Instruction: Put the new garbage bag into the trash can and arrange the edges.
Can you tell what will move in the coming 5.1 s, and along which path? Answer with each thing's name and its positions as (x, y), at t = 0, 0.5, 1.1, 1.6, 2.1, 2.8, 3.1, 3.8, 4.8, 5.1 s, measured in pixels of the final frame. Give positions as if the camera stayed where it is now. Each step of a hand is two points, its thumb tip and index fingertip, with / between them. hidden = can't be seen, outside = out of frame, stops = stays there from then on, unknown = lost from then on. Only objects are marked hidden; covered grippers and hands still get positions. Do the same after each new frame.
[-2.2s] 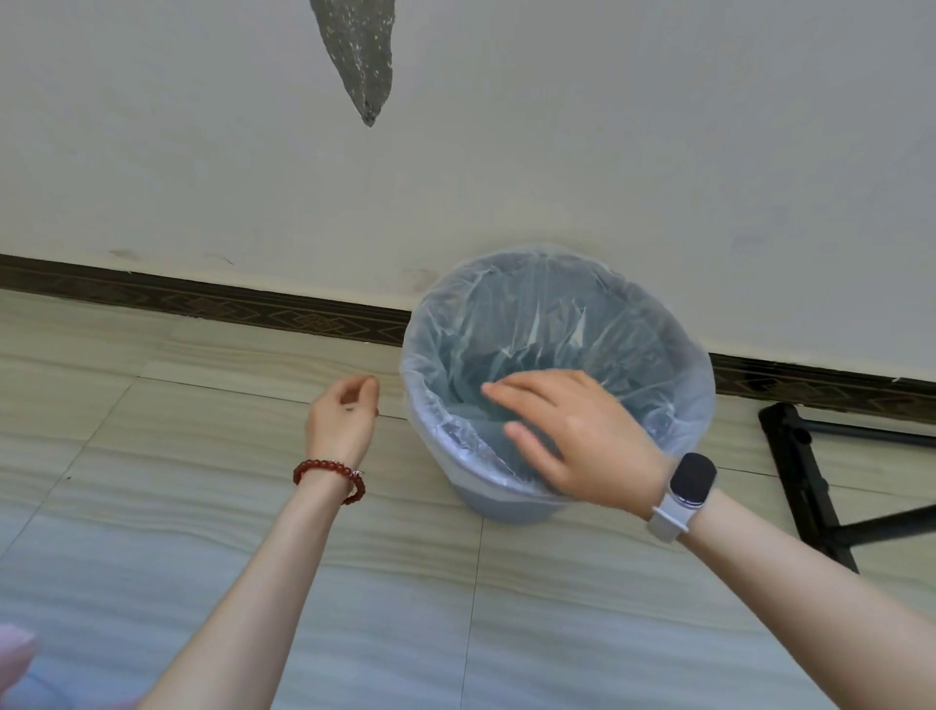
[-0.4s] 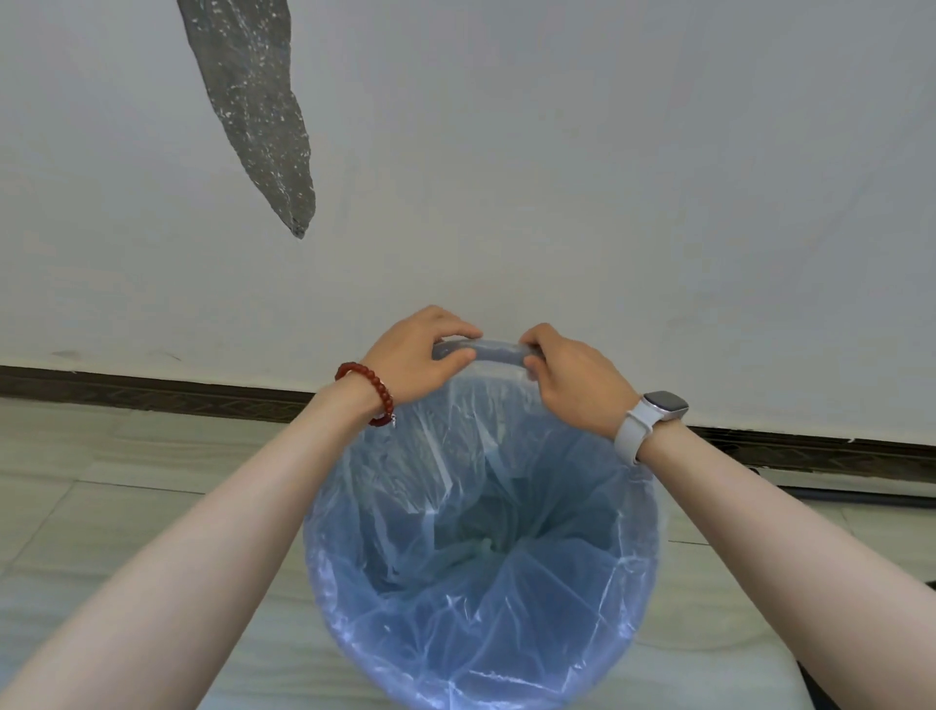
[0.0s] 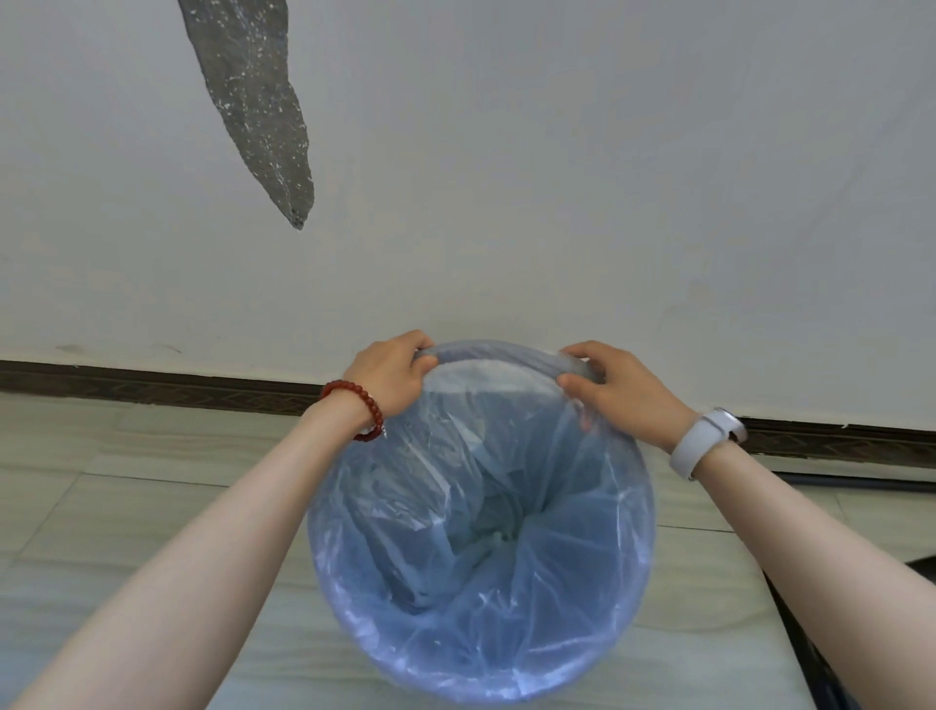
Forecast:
light blue trash can: (481, 521) (485, 510) (491, 558) (487, 529) (495, 555) (505, 575) (506, 569) (508, 561) (481, 564) (482, 554)
translucent garbage bag: (483, 517) (487, 506) (493, 551) (489, 526) (496, 551) (507, 569) (508, 564) (510, 556) (481, 560) (483, 550)
left hand: (431, 348)/(431, 354) (371, 375)/(377, 373) (502, 359)/(509, 326) (482, 359)/(480, 344) (377, 413)/(358, 408) (469, 394)/(460, 360) (462, 390)/(467, 381) (490, 376)/(473, 387) (356, 451)/(336, 408) (444, 381)/(445, 348)
right hand: (556, 373)/(550, 355) (559, 371)/(557, 332) (536, 379)/(543, 402) (556, 372)/(547, 366) (510, 373)/(496, 360) (528, 394)/(530, 366) (548, 405)/(542, 384) (538, 391)/(543, 404) (514, 389)/(505, 378) (518, 371)/(515, 364)

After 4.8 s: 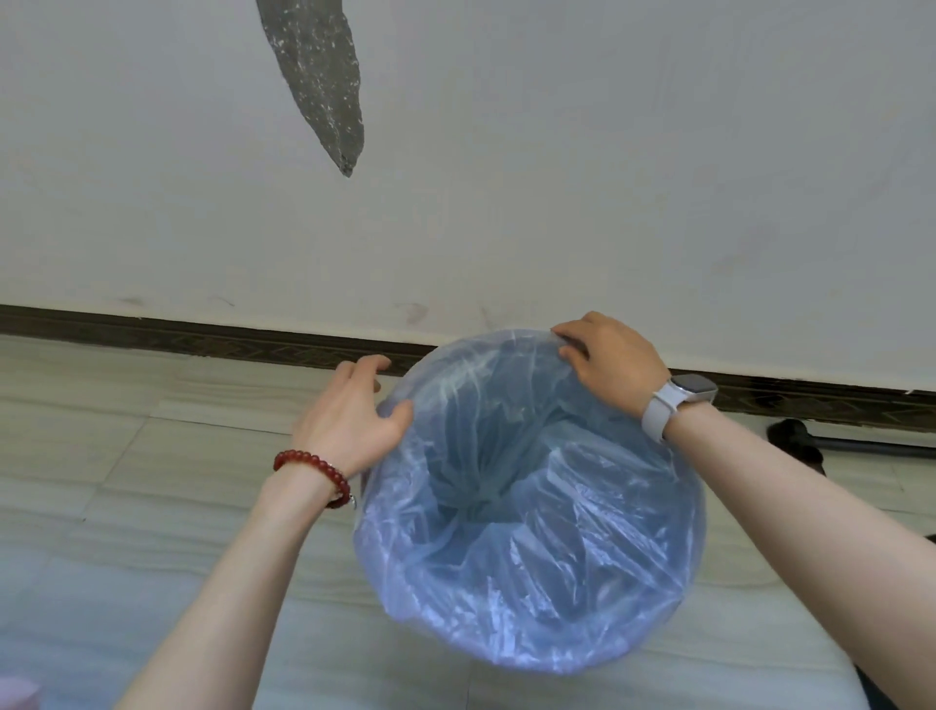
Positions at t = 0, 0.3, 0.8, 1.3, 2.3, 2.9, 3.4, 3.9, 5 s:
light blue trash can: (529, 501) (532, 491) (534, 500) (526, 501) (517, 511) (512, 526) (510, 503) (520, 491) (515, 507)
translucent garbage bag: (529, 498) (532, 488) (534, 498) (526, 498) (517, 508) (514, 523) (512, 499) (523, 486) (516, 503)
left hand: (407, 394)/(387, 354) (493, 328)/(494, 296) (504, 323)/(491, 337) (461, 335)/(448, 343) (509, 325)/(511, 326) (499, 337)/(486, 346) (418, 343)/(409, 361) (534, 310)/(541, 288) (439, 344)/(435, 325)
right hand: (562, 339)/(552, 329) (567, 320)/(564, 313) (566, 327)/(578, 346) (631, 341)/(623, 327) (552, 340)/(548, 339) (595, 323)/(578, 324) (591, 375)/(588, 356) (583, 335)/(565, 319) (602, 376)/(598, 340)

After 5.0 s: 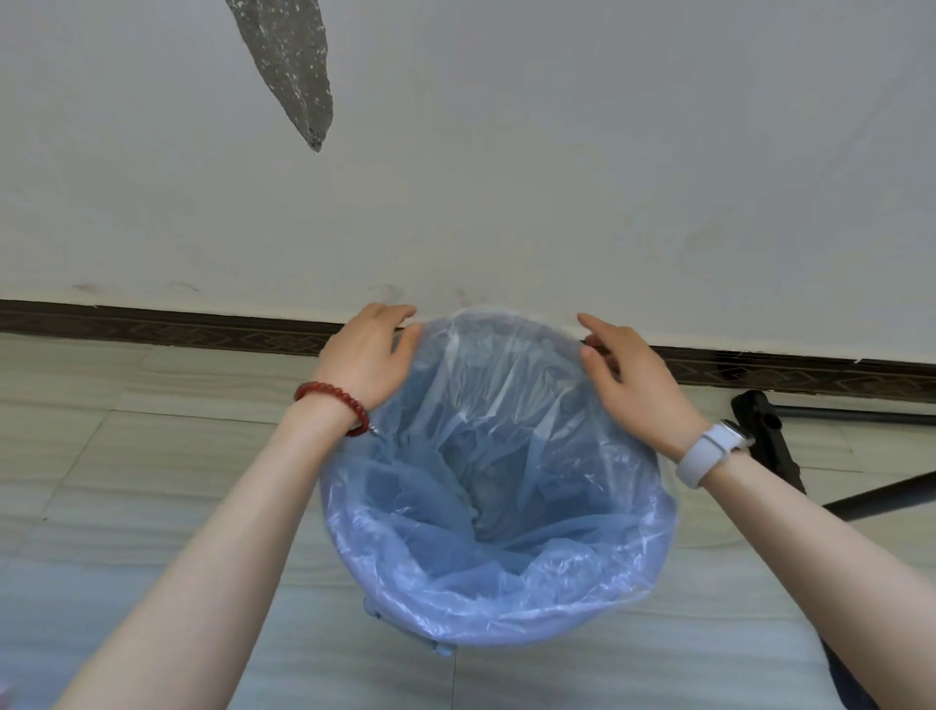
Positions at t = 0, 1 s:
light blue trash can: (497, 479) (497, 404)
translucent garbage bag: (499, 474) (499, 390)
left hand: (417, 320)/(412, 302) (362, 358)/(359, 350)
right hand: (579, 347)/(575, 312) (630, 351)/(634, 333)

